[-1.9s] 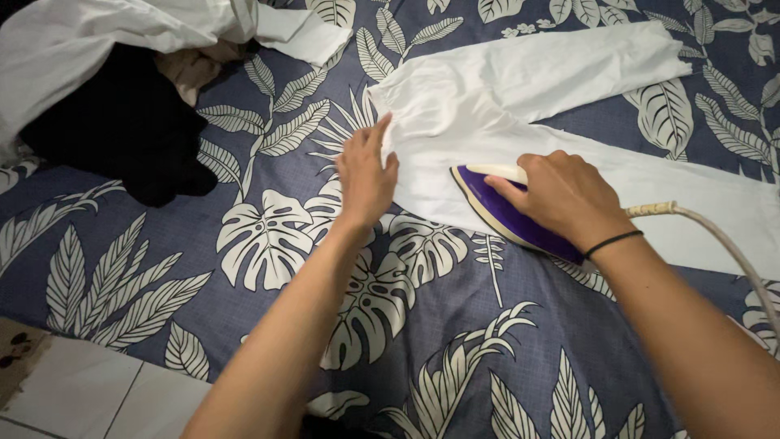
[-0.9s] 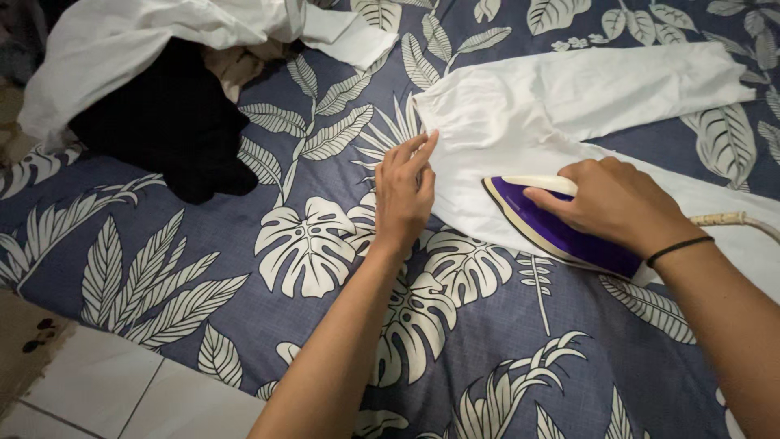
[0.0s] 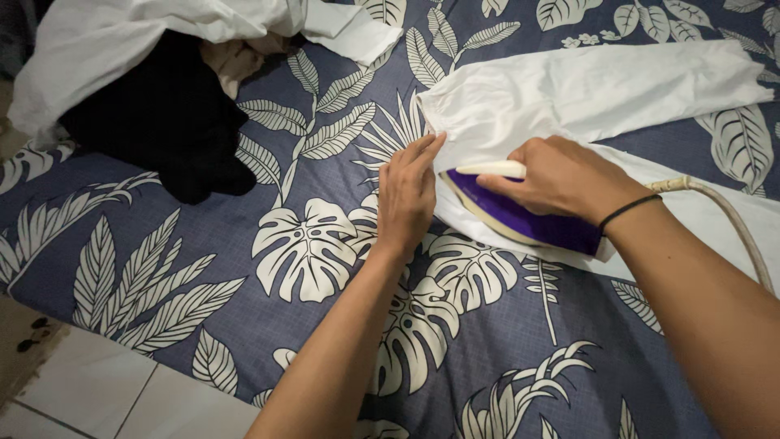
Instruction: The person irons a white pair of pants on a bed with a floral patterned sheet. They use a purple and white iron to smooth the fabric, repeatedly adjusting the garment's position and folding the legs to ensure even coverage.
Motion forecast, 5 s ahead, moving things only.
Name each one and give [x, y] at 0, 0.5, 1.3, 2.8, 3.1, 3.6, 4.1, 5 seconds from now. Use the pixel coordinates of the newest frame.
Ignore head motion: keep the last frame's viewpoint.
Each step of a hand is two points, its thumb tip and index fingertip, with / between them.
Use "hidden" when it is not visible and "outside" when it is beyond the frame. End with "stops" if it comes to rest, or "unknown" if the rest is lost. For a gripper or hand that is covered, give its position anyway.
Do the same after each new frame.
purple and white iron: [524, 210] [520, 234] [522, 226] [586, 215] [577, 215] [621, 204] [648, 223] [619, 190]
white pants: [551, 127] [551, 127] [551, 127] [551, 127] [551, 127] [551, 127] [551, 127] [568, 120]
left hand: [431, 167]/[441, 133] [439, 168]/[442, 135] [431, 178]/[439, 132] [451, 176]/[457, 153] [482, 166]/[494, 143] [494, 170]/[504, 130] [513, 152]/[524, 126] [543, 108]/[541, 112]
right hand: [485, 185]/[513, 182] [482, 222]/[511, 205] [485, 208]/[524, 194] [548, 172]/[596, 184] [540, 179]/[585, 184] [591, 158]/[635, 171] [613, 178]/[654, 192] [601, 140]/[640, 159]

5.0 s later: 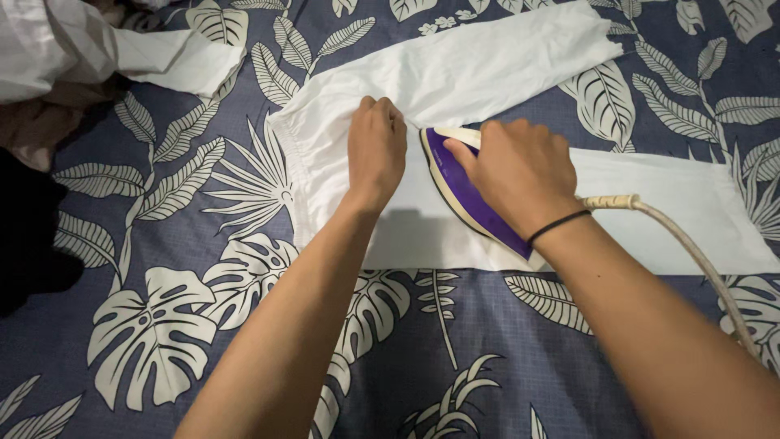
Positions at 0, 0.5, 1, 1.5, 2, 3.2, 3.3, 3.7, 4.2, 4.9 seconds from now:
purple and white iron: [481, 195] [518, 216] [520, 233] [526, 215] [570, 262] [604, 253] [617, 268] [618, 267] [638, 243] [663, 257]
white pants: [433, 122] [442, 133] [451, 136] stops
left hand: [396, 119]/[394, 123] [421, 155]/[426, 133] [434, 189]/[436, 148] [458, 200]/[456, 154] [476, 198]/[461, 153] [479, 204]/[477, 155] [485, 205]/[484, 156] [526, 216]/[533, 173] stops
right hand: [450, 148]/[495, 158] [483, 167]/[525, 179] [488, 186]/[531, 194] [493, 162]/[531, 169] [528, 207]/[569, 219] [571, 197]/[610, 208] [582, 211]/[621, 221] [589, 211]/[634, 221] [613, 182]/[619, 166] [652, 200]/[636, 177]

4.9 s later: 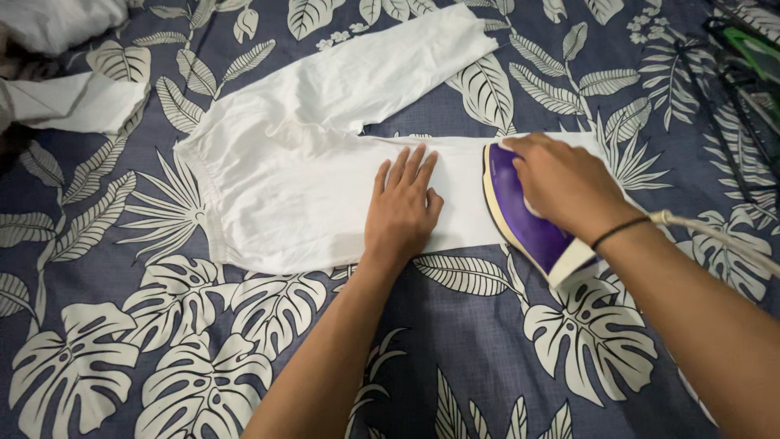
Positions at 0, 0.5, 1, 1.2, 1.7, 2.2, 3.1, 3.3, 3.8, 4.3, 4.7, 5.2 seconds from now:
purple and white iron: [539, 211] [542, 215] [549, 222] [547, 207] [591, 195] [571, 218] [625, 236] [619, 239] [599, 188] [630, 223] [711, 233] [752, 161]
left hand: [431, 193]/[430, 154] [449, 195]/[448, 155] [482, 189]/[478, 149] [483, 189]/[479, 150] [481, 188]/[476, 147] [480, 188]/[474, 147] [486, 193]/[480, 149] [485, 195]/[478, 151] [479, 196]/[473, 151] [453, 220]/[440, 174] [416, 244]/[399, 196] [419, 246]/[404, 199]
right hand: [521, 165]/[509, 148] [522, 170]/[513, 152] [532, 176]/[525, 155] [533, 160]/[525, 140] [572, 144]/[567, 127] [551, 165]/[544, 148] [608, 180]/[600, 162] [608, 186]/[599, 167] [588, 137]/[582, 122] [615, 178]/[607, 158] [706, 180]/[728, 170] outside

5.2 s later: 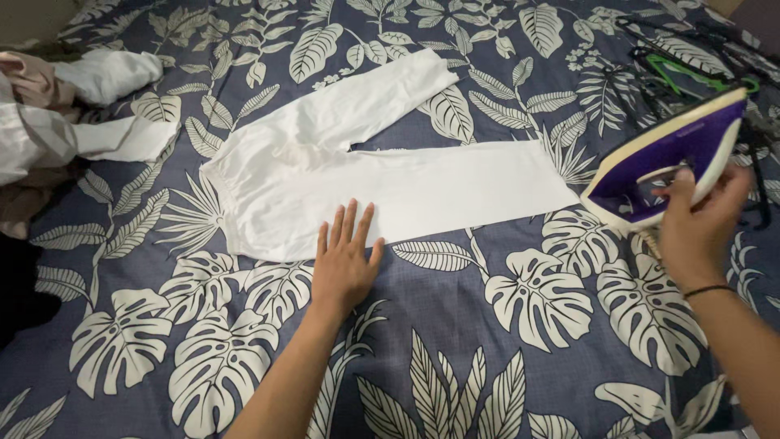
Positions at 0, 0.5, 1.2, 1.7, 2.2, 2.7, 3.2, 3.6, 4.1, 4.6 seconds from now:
purple and white iron: [668, 162] [672, 163] [626, 180] stops
white pants: [345, 152] [345, 152] [337, 158] [324, 172] [305, 240] [273, 227] [303, 244] [313, 221] [324, 235] [325, 231]
left hand: [381, 242]/[368, 204] [377, 248]/[366, 208] [260, 258]/[267, 219] [224, 274]/[252, 236] [187, 372]/[204, 318] [275, 236]/[262, 208] [190, 189]/[176, 201] [216, 127]/[203, 136] [219, 128]/[210, 142] [274, 130]/[278, 117]
right hand: [678, 179]/[701, 168] [668, 195]/[670, 193] [552, 241]/[529, 198] [557, 240]/[523, 202] [539, 302]/[533, 264] [431, 159]/[416, 126] [421, 123]/[401, 107] [464, 142]/[456, 123] [444, 93]/[461, 90] [346, 132]/[343, 112]

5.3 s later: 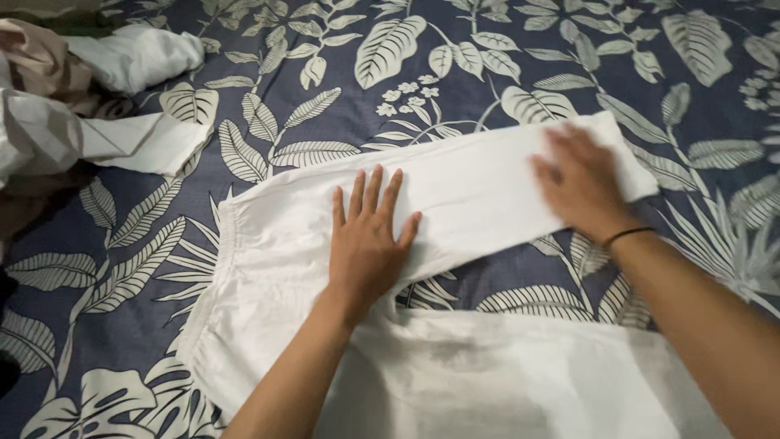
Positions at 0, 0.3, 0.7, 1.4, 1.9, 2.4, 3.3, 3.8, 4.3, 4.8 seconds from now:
purple and white iron: outside outside outside outside outside [666, 211] [616, 201] [648, 230] [653, 210] [659, 188]
left hand: [416, 216]/[396, 169] [356, 223]/[338, 180] [315, 222]/[290, 179] [458, 270]/[454, 224] [512, 248]/[506, 219] [502, 199]/[493, 156] [496, 204]/[486, 157] [555, 219]/[536, 162] [555, 220]/[536, 162] [551, 233]/[564, 200]
right hand: [532, 165]/[542, 133] [391, 236]/[385, 191] [517, 181]/[527, 141] outside outside [646, 165]/[639, 135] [591, 151]/[596, 151] [629, 175]/[632, 174] [635, 160]/[644, 157] [638, 136]/[645, 134]

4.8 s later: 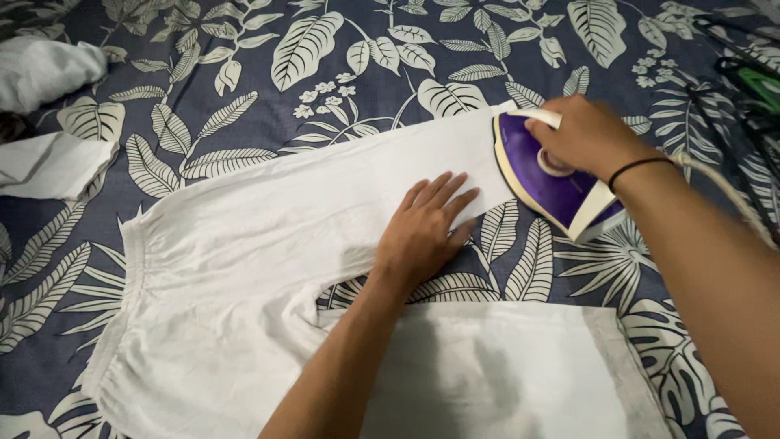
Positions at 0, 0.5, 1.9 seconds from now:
purple and white iron: [552, 172] [551, 191] [538, 190]
left hand: [464, 222]/[473, 190] [470, 230]/[479, 212] [377, 145]/[379, 135]
right hand: [530, 127]/[538, 124] [529, 145]/[539, 146] [510, 148]/[517, 149]

